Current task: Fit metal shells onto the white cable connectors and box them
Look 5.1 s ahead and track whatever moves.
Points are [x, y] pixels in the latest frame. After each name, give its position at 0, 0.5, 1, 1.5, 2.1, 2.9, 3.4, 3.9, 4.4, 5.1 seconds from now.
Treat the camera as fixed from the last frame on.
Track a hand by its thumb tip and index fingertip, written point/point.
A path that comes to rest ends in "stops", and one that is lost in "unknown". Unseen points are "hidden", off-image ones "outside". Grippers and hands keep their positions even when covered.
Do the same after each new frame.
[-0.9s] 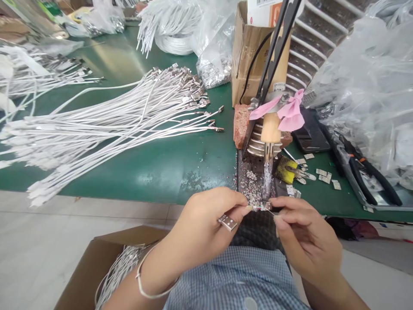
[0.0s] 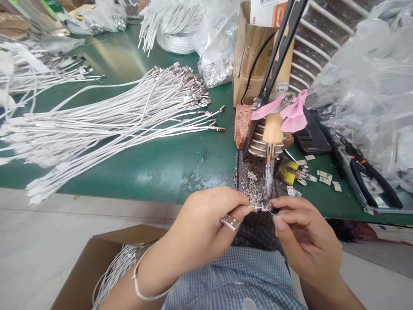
left hand: [241, 210]/[247, 216] [239, 209]/[247, 217] [241, 210]/[247, 217] [242, 210]/[246, 218] [242, 212]/[247, 218] [244, 217]/[249, 218] [245, 219]/[250, 219] [244, 216]/[249, 219] [246, 217]/[252, 221] [239, 217]/[248, 222]

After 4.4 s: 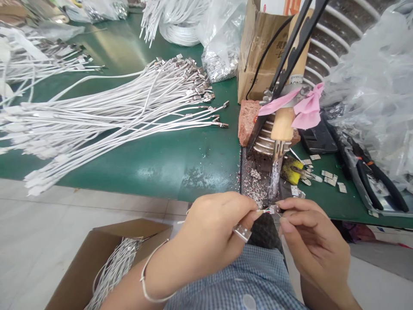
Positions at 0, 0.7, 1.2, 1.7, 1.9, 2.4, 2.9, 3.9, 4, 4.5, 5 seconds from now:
bunch of white USB cables: [261, 211] [256, 211] [256, 211] [256, 210] [256, 210] [260, 216] [257, 218] [244, 307] [246, 309] [252, 270] [262, 263]
thin solder wire: [279, 216] [275, 217] [275, 217] [275, 217] [275, 217] [280, 224] [277, 225] hidden hidden hidden hidden
left hand: [249, 215]/[255, 220] [241, 215]/[251, 221] [246, 213]/[249, 219] [247, 214]/[250, 218] [247, 215]/[250, 218] [251, 220]/[254, 225] [250, 221]/[252, 228] [256, 281]/[256, 282] [255, 283]/[260, 274] [250, 270]/[257, 264] [253, 265]/[258, 269]
right hand: [283, 220]/[284, 227] [279, 224]/[280, 230] [280, 222]/[281, 230] [280, 224]/[281, 230] [279, 224]/[280, 230] [285, 229]/[284, 235] [282, 232]/[283, 239] outside outside [277, 282]/[273, 288] [292, 264]/[291, 264]

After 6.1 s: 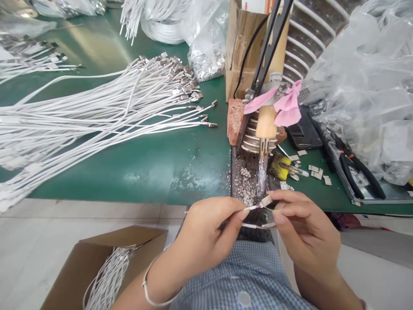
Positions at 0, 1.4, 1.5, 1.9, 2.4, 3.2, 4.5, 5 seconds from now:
bunch of white USB cables: [249, 209] [247, 208] [247, 208] [247, 207] [246, 208] [248, 223] [70, 295] hidden
thin solder wire: [270, 210] [268, 209] [268, 210] [266, 209] [261, 211] [264, 226] hidden hidden
left hand: [241, 213]/[248, 218] [240, 211]/[246, 216] [240, 211]/[246, 217] [239, 210]/[246, 215] [237, 211]/[243, 216] [240, 229]/[244, 234] [61, 271]/[48, 267] [95, 158]/[99, 154]
right hand: [275, 215]/[278, 219] [274, 216]/[275, 221] [274, 216]/[274, 219] [273, 214]/[274, 219] [270, 217]/[269, 219] [271, 231]/[271, 239] [243, 255]/[244, 257] unknown

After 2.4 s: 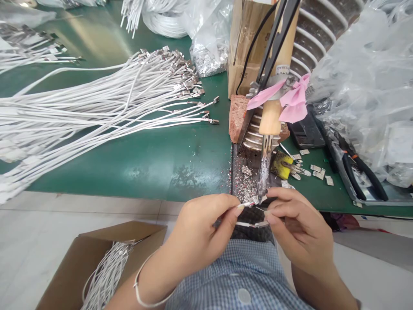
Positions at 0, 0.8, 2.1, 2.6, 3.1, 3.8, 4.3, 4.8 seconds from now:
bunch of white USB cables: [246, 206] [248, 221] [68, 287] hidden hidden hidden hidden hidden
bunch of white USB cables: hidden hidden hidden [98, 146] [108, 185] [124, 250] [185, 282] [224, 253]
thin solder wire: [261, 209] [263, 225] hidden hidden [220, 248] hidden hidden hidden
left hand: [237, 209]/[243, 214] [239, 227]/[244, 232] [59, 263]/[47, 260] [93, 152]/[97, 148] unknown
right hand: [270, 216]/[269, 218] [270, 230]/[271, 237] [241, 253]/[242, 254] unknown

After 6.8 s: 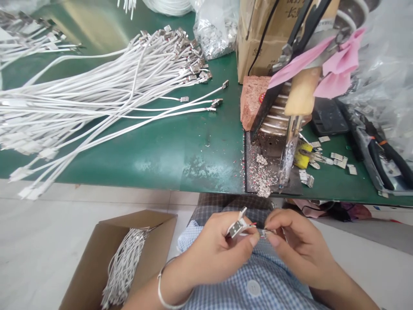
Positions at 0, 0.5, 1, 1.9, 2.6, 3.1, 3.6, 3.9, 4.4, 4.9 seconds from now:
bunch of white USB cables: [240, 228] [241, 231] [240, 202] [252, 199] [262, 205] [261, 201] [260, 199] [259, 200] [260, 200] [255, 199]
thin solder wire: hidden hidden [278, 210] [286, 200] [285, 201] [285, 201] [285, 201] [284, 199] [286, 201] [281, 198]
metal USB connector: hidden hidden [272, 201] [284, 189] [284, 189] [286, 190] [286, 189] [285, 189] [287, 189] [278, 189]
left hand: [254, 236]/[252, 250] [258, 234]/[258, 244] [258, 206]/[257, 218] [266, 197]/[271, 200] [260, 203]/[275, 206] [258, 203]/[272, 204] [261, 202]/[272, 203] stops
right hand: [269, 236]/[267, 233] [273, 230]/[269, 230] [285, 220]/[289, 222] [294, 209]/[297, 215] [292, 208]/[297, 213] [293, 209]/[296, 214] [294, 210]/[294, 215] [291, 207]/[293, 212] [295, 210]/[297, 215] [286, 206]/[289, 211]

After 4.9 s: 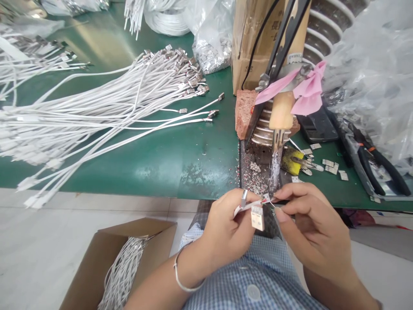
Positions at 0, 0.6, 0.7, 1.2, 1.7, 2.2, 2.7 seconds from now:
bunch of white USB cables: [248, 206] [249, 204] [249, 204] [242, 209] [231, 219] hidden hidden
metal USB connector: [270, 196] [277, 194] [276, 194] [279, 195] [328, 197] [363, 193] [365, 215]
left hand: [255, 207]/[263, 209] [258, 204]/[266, 210] [257, 204]/[265, 209] [256, 209]/[260, 212] [248, 217]/[249, 221] unknown
right hand: [279, 213]/[280, 218] [281, 213]/[279, 214] [282, 213]/[280, 214] [286, 213]/[284, 217] [337, 210]/[340, 219] [369, 207]/[370, 213] [380, 213]/[382, 220]

